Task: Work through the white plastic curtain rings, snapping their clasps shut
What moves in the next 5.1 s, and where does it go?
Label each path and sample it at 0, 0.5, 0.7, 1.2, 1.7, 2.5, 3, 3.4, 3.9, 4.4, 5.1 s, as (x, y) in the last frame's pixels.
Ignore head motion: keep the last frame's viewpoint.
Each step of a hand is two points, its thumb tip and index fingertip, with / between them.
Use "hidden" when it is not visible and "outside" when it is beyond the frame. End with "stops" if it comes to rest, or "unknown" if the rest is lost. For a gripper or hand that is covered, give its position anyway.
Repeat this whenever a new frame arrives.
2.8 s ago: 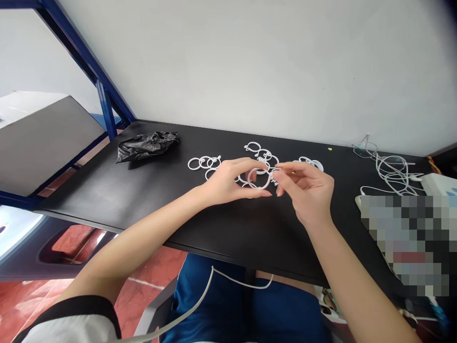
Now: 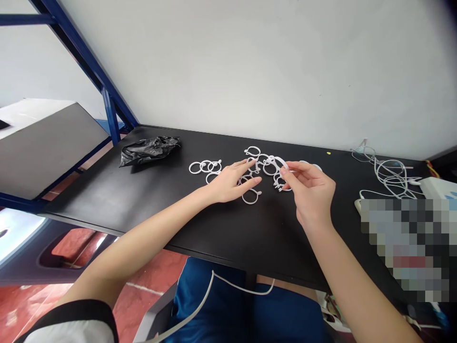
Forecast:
white plastic curtain ring: (278, 165) (264, 169) (260, 178) (265, 184) (261, 185) (259, 185) hidden hidden hidden hidden hidden
white plastic curtain ring: hidden hidden (255, 167) (255, 167) (255, 167) (255, 167) (255, 167) (255, 167) (255, 167) (261, 177) (258, 167)
left hand: (260, 181)/(257, 162) (264, 178)/(267, 163) (269, 189)/(269, 173) (268, 197)/(283, 170) (266, 199)/(279, 167) (265, 202)/(273, 181) (253, 173)/(257, 163) (259, 186)/(256, 173) (256, 194)/(245, 181) (255, 194)/(248, 182) (268, 194)/(266, 164)
right hand: (281, 168)/(286, 164) (259, 186)/(261, 186) (258, 190)/(256, 189) (269, 189)/(269, 181) (266, 188)/(267, 183) (266, 187)/(265, 190) (283, 171)/(284, 163) (275, 174)/(271, 169) (261, 185)/(252, 176) (266, 184)/(259, 183) (270, 187)/(273, 182)

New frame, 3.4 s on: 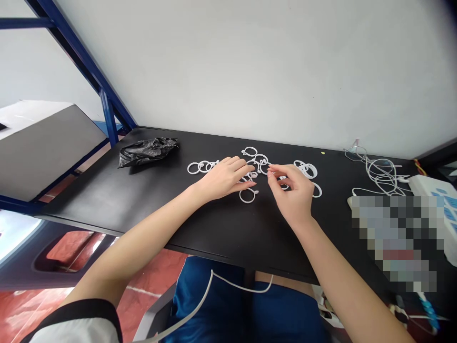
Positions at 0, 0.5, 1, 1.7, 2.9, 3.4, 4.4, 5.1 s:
white plastic curtain ring: (252, 168) (252, 168) (257, 175) (252, 164) (246, 170) (248, 171) (247, 174) (247, 174)
left hand: (255, 185)/(252, 172) (253, 192)/(243, 181) (252, 193)/(245, 181) (264, 191)/(262, 163) (261, 201)/(261, 167) (263, 204)/(266, 164) (261, 203)/(265, 174) (260, 202)/(264, 177)
right hand: (270, 173)/(267, 168) (258, 184)/(249, 176) (263, 183)/(256, 183) (266, 185)/(268, 180) (267, 192)/(269, 191) (267, 191)/(269, 189) (265, 195)/(267, 195) (265, 195)/(266, 195)

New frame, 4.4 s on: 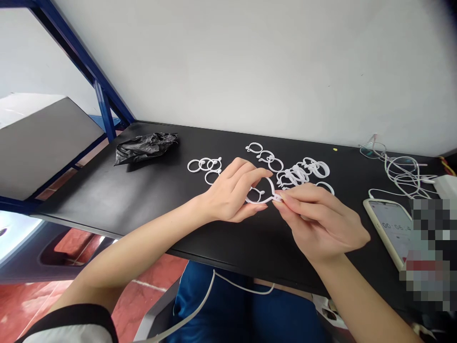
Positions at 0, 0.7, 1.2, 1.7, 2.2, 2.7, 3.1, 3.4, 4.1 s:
white plastic curtain ring: (276, 165) (276, 165) (276, 165) (276, 165) (271, 169) (268, 174) (290, 155) (272, 170) (264, 184)
left hand: (270, 212)/(275, 177) (268, 210)/(273, 180) (267, 209)/(272, 177) (260, 193)/(253, 179) (256, 194)/(251, 179) (262, 189)/(252, 170) (260, 178)/(261, 154) (265, 184)/(265, 175) (271, 194)/(275, 167)
right hand: (274, 201)/(277, 203) (274, 201)/(277, 204) (274, 200)/(276, 200) (267, 186)/(264, 179) (266, 186)/(262, 178) (266, 186)/(260, 174) (283, 175)/(278, 163) (268, 181)/(266, 181) (261, 190)/(260, 195)

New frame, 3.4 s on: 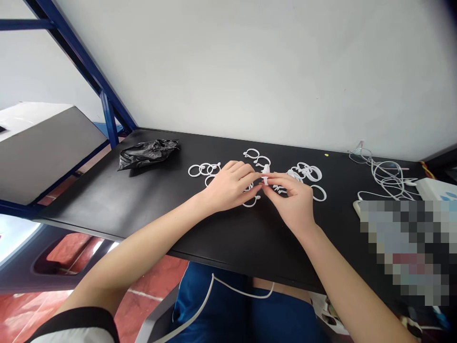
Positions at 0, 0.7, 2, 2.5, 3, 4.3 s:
white plastic curtain ring: (266, 173) (254, 186) (256, 185) (251, 187) (250, 185) hidden
left hand: (261, 186)/(261, 178) (266, 196)/(269, 171) (263, 196)/(268, 187) (261, 194)/(264, 189) (257, 190)/(270, 179) (265, 200)/(263, 183)
right hand: (264, 184)/(262, 184) (257, 192)/(256, 197) (260, 198)/(253, 198) (270, 193)/(263, 192) (262, 195)/(263, 188) (263, 191)/(261, 188)

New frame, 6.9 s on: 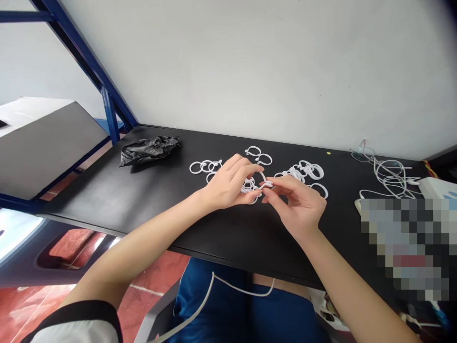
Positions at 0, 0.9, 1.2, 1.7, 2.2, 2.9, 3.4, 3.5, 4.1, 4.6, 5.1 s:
left hand: (264, 195)/(264, 172) (265, 193)/(263, 177) (265, 197)/(263, 178) (264, 197)/(263, 179) (265, 197)/(263, 179) (265, 195)/(262, 177) (263, 192)/(262, 176) (263, 191)/(262, 176) (263, 190)/(262, 175) (261, 180)/(254, 169) (250, 182)/(245, 179)
right hand: (265, 192)/(266, 182) (264, 191)/(266, 187) (263, 193)/(267, 188) (264, 193)/(267, 188) (264, 192)/(267, 188) (263, 193)/(266, 188) (263, 193)/(264, 188) (263, 192)/(265, 188) (263, 192)/(264, 184) (272, 174)/(269, 167) (260, 180)/(261, 161)

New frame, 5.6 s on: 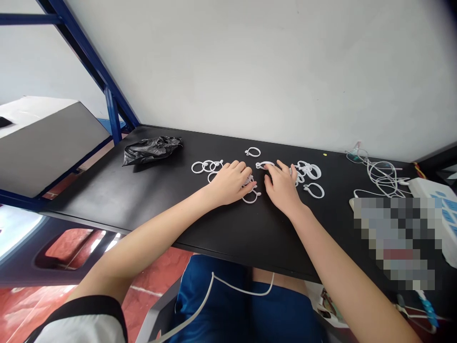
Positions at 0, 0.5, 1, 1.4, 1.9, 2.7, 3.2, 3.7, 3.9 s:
white plastic curtain ring: (267, 168) (266, 173) (265, 172) (264, 181) (263, 181) (263, 179) (260, 178) (257, 178) (256, 178)
left hand: (255, 183)/(247, 177) (258, 184)/(251, 173) (265, 186)/(262, 157) (268, 197)/(269, 170) (268, 195)/(269, 174) (266, 188)/(270, 172) (267, 188)/(266, 166) (266, 184)/(261, 169) (266, 185)/(260, 168)
right hand: (268, 175)/(261, 165) (266, 178)/(260, 176) (265, 182)/(266, 180) (265, 186)/(264, 184) (265, 185)/(266, 185) (266, 184)/(268, 179) stops

